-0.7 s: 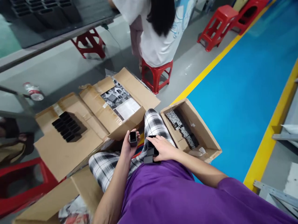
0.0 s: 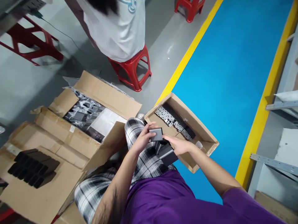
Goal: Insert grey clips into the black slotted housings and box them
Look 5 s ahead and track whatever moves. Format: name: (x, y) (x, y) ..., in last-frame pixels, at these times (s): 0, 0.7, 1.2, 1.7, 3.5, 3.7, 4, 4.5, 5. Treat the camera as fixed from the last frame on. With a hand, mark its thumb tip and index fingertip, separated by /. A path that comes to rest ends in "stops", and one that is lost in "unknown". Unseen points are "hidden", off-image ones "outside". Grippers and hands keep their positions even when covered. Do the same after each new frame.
single dark grey housing: (156, 134) (164, 122) (175, 125) (169, 123) hidden hidden hidden hidden hidden
stack of four dark housings: (166, 152) (167, 139) hidden hidden (141, 187) (139, 191) (131, 199) outside outside
left hand: (156, 133)/(156, 124) (163, 123)/(158, 122) (166, 125)/(163, 122) (169, 130)/(166, 127) (134, 172)/(140, 169) unknown
right hand: (167, 156)/(156, 139) (163, 139)/(163, 125) (173, 125)/(173, 121) (169, 122)/(169, 123) (151, 190)/(131, 177) (147, 194)/(125, 185) (139, 202)/(108, 207) outside outside

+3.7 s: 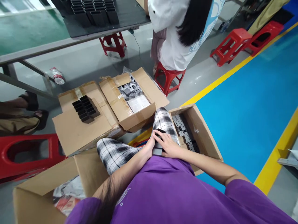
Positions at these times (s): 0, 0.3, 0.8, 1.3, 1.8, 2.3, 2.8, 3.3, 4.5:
stack of four dark housings: (158, 144) (154, 144) (142, 141) (132, 142) (129, 132) (124, 130) (120, 130) (124, 131) (129, 132)
right hand: (161, 151)/(152, 134) (157, 150)/(142, 137) (143, 154)/(131, 129) (134, 154)/(130, 120) (135, 157)/(136, 115) (140, 155)/(136, 121) (136, 159)/(127, 130) (141, 143)/(125, 126) (132, 133)/(132, 129)

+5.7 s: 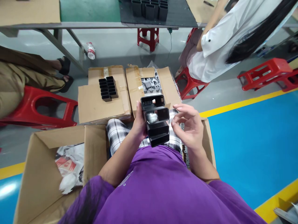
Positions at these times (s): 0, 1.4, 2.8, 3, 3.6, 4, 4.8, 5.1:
stack of four dark housings: (156, 119) (152, 112) (163, 122) (163, 123) (162, 122) (160, 123) (159, 124) (160, 126)
left hand: (139, 98)/(161, 101) (141, 99)/(158, 101) (151, 106)/(171, 112) (150, 106)/(171, 111) (149, 105)/(165, 106) (145, 104)/(161, 105) (146, 104)/(159, 104) (148, 105)/(162, 105)
right hand: (173, 124)/(177, 111) (173, 125)/(173, 114) (170, 112)/(168, 112) (170, 111)/(168, 112) (167, 117)/(168, 117) (169, 121)/(169, 120) (169, 125)/(169, 123) (167, 125)/(162, 112)

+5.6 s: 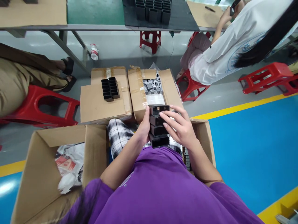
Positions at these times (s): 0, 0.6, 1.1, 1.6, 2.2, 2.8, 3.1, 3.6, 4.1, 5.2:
stack of four dark housings: (159, 126) (158, 126) (155, 128) (143, 127) (113, 106) (113, 102) stops
cardboard box of plastic-wrapped housings: (153, 93) (153, 93) (153, 93) (153, 93) (153, 93) (153, 93) (148, 94) (144, 89) (139, 87) (140, 87)
left hand: (149, 107)/(164, 111) (146, 108)/(163, 113) (148, 112)/(158, 118) (126, 127)/(126, 125) (114, 129)/(113, 126) (115, 125)/(114, 124) (121, 112)/(120, 112) (121, 100)/(119, 90) (124, 100)/(125, 92) (126, 98)/(127, 92)
right hand: (165, 125)/(158, 114) (158, 139)/(161, 114) (159, 134)/(154, 117) (148, 132)/(143, 120) (113, 109)/(111, 104) (144, 99)/(146, 98) (136, 114)/(137, 107) (141, 101)/(139, 98) (151, 72)/(154, 72) (138, 98)/(140, 99)

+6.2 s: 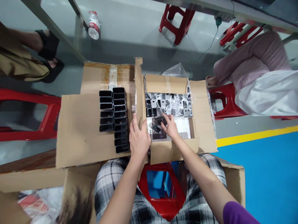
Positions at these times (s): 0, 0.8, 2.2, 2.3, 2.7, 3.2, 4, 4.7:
stack of four dark housings: (157, 126) (157, 126) (154, 130) (154, 130) (155, 125) (156, 129) (224, 180) hidden
cardboard box of plastic-wrapped housings: (169, 118) (169, 119) (169, 117) (168, 117) (167, 117) (168, 117) (182, 122) hidden
left hand: (144, 132)/(146, 121) (145, 132)/(146, 121) (144, 132)/(145, 122) (144, 132)/(145, 122) (144, 133)/(146, 123) (144, 132)/(146, 122) (167, 138)/(170, 127) unknown
right hand: (162, 122)/(162, 115) (167, 131)/(165, 131) (151, 117)/(154, 115) (150, 113)/(154, 113) (161, 120)/(160, 118) (163, 126)/(162, 125) (220, 159)/(209, 134) unknown

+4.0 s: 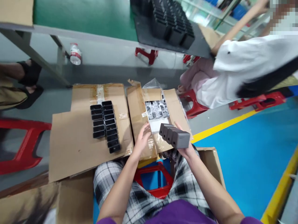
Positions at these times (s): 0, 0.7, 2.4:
cardboard box of plastic-wrapped housings: (157, 118) (222, 173) (222, 173)
left hand: (149, 131)/(150, 124) outside unknown
right hand: (178, 132)/(175, 122) outside outside

